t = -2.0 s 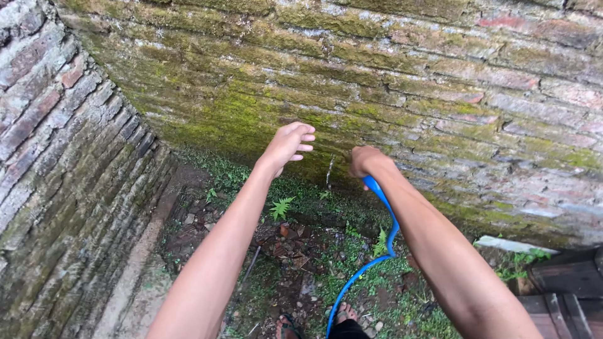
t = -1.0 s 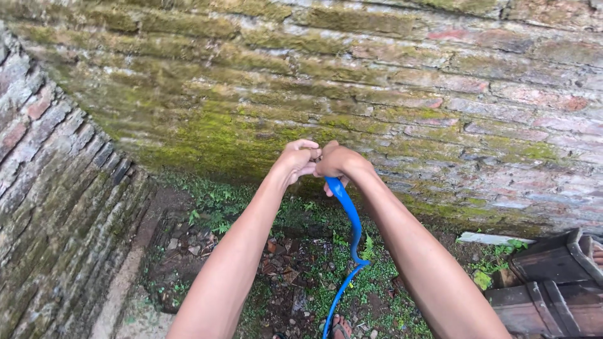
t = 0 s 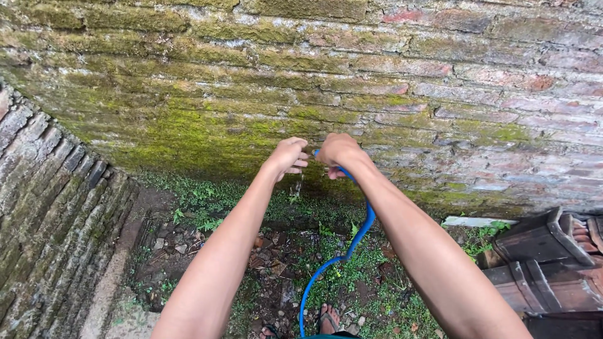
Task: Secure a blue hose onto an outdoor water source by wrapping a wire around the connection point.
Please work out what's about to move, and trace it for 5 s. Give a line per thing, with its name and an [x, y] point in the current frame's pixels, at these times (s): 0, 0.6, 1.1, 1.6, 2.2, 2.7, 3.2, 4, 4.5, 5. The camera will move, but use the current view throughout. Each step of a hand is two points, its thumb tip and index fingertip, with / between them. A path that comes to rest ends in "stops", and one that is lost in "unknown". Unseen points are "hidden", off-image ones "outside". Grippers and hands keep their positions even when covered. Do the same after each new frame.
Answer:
blue hose with metal tip: [367, 224] [366, 238] [362, 233] [327, 224] [350, 240] [409, 271] [509, 317] [473, 288] [433, 266] [399, 261]
left hand: [303, 142]/[307, 142] [282, 139]/[288, 139] [284, 136]/[289, 138] [293, 146]/[289, 156] [359, 192]/[364, 179] [457, 212]/[451, 202] [595, 251]/[572, 228] [416, 149]/[414, 159] [369, 145]/[375, 147] [317, 144]/[325, 146]
right hand: [325, 158]/[333, 167] [351, 163]/[351, 169] [337, 166]/[342, 175] [299, 155]/[310, 167] [353, 158]/[357, 155] [461, 183]/[454, 157] [556, 207]/[565, 183] [463, 186]/[453, 175] [414, 167]/[406, 160] [351, 182]/[351, 173]

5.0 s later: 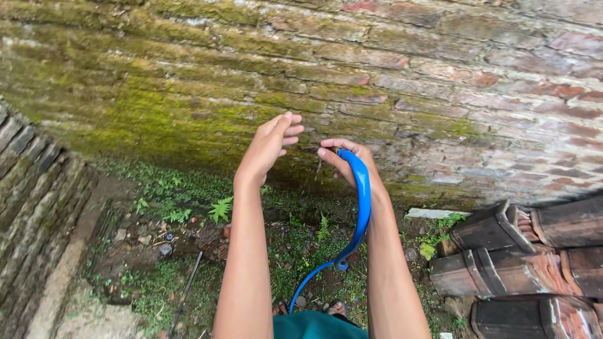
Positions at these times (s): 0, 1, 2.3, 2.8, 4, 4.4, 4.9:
blue hose with metal tip: [362, 224] [344, 220] [349, 209] [339, 204] [355, 210] [352, 214] [342, 215]
left hand: [288, 112]/[298, 117] [275, 107]/[295, 112] [268, 115]/[284, 116] [243, 108]/[262, 110] [288, 118]/[301, 119] [288, 113]/[297, 108] [266, 118]/[279, 116]
right hand: [321, 151]/[322, 145] [309, 152]/[318, 151] [310, 151]/[313, 146] [297, 151]/[299, 146] [325, 147]/[330, 137] [317, 156]/[322, 145] [302, 155]/[302, 150]

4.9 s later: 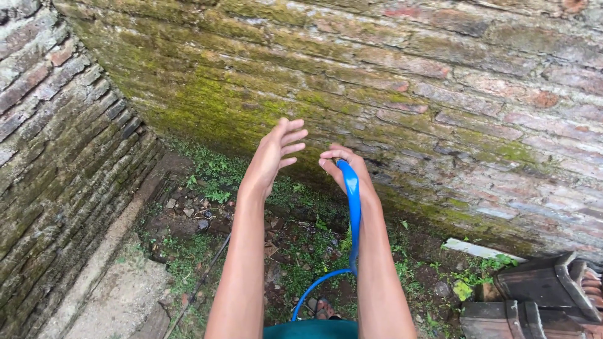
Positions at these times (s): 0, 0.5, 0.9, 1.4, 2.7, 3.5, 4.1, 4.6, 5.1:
blue hose with metal tip: [355, 229] [307, 229] [296, 237] [300, 218] [286, 198] [286, 198] [284, 197] [281, 192] [280, 190]
left hand: [283, 119]/[300, 120] [186, 112]/[243, 113] [172, 128]/[230, 131] [172, 106]/[223, 109] [179, 89]/[222, 98] [183, 90]/[223, 98] [184, 89]/[224, 98] [172, 78]/[217, 87] [175, 79]/[220, 86]
right hand: [321, 162]/[322, 157] [267, 159]/[277, 147] [253, 182]/[261, 169] [257, 165]/[263, 152] [248, 151]/[253, 142] [251, 150]/[256, 140] [250, 150]/[255, 138] [247, 145]/[250, 132] [247, 141]/[252, 131]

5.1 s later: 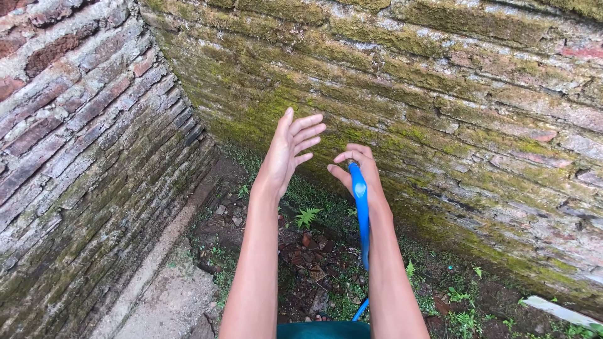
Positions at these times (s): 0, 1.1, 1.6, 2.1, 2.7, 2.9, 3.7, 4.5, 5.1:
blue hose with metal tip: [364, 228] [382, 241] [383, 213] [393, 228] [442, 262] [446, 261] [390, 293] [286, 239] [198, 224]
left hand: [288, 110]/[320, 116] [358, 163]/[351, 156] [370, 96]/[360, 84] [375, 110]/[366, 109] [404, 127]/[407, 127] [412, 126]/[413, 131] [388, 153]/[383, 157] [293, 139]/[296, 141] [229, 126]/[231, 125]
right hand: [330, 170]/[337, 160] [349, 185]/[349, 156] [379, 128]/[366, 119] [378, 143]/[387, 121] [429, 175]/[429, 155] [441, 174]/[440, 156] [396, 199]/[395, 211] [274, 160]/[288, 134] [189, 140]/[202, 125]

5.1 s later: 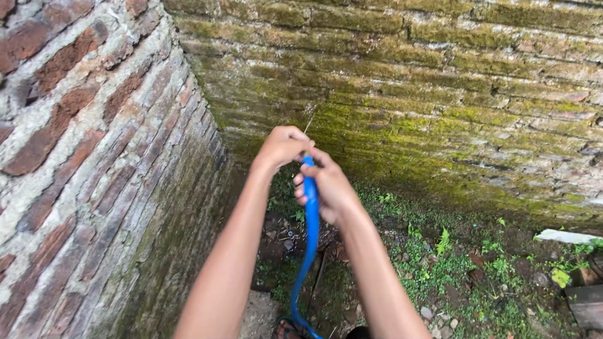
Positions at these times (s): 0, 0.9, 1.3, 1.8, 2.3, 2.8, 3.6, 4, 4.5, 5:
blue hose with metal tip: [312, 240] [397, 252] [389, 248] [396, 229] [410, 225] [403, 220] [407, 214] [411, 221] [415, 211] [414, 208]
left hand: [312, 146]/[310, 145] [358, 158]/[356, 162] [357, 157]/[356, 164] [356, 138]/[359, 138] [322, 148]/[325, 150] [312, 125]/[312, 126] [323, 124]/[322, 127] [335, 114]/[334, 116] [335, 103]/[342, 132] [336, 107]/[322, 135]
right hand: [305, 166]/[303, 150] [368, 185]/[372, 186] [362, 184]/[369, 180] [365, 160]/[365, 143] [369, 162]/[360, 147] [373, 159]/[361, 146] [386, 154]/[376, 130] [391, 162]/[385, 136] [369, 118]/[383, 131] [361, 132]/[382, 133]

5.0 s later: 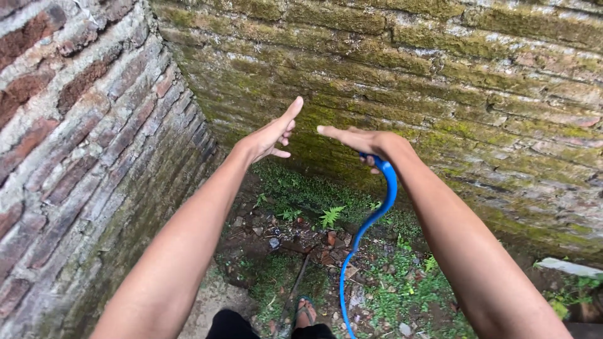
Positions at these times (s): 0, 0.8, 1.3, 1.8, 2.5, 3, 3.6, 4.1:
blue hose with metal tip: [378, 215] [398, 241] [395, 239] [358, 240] [358, 274] [375, 279] [371, 315] [488, 325]
left hand: [298, 105]/[288, 132] [306, 111]/[304, 137] [298, 121]/[301, 148] [334, 112]/[328, 129] [373, 179]/[372, 177] [407, 160]/[407, 159] [460, 207]/[453, 205] [539, 210]/[523, 214]
right hand: [321, 132]/[353, 133] [350, 164]/[374, 185] [361, 160]/[356, 153] [346, 164]/[345, 158] [353, 184]/[371, 184] [424, 220]/[439, 193] [417, 238]/[437, 227] [561, 239]/[579, 252]

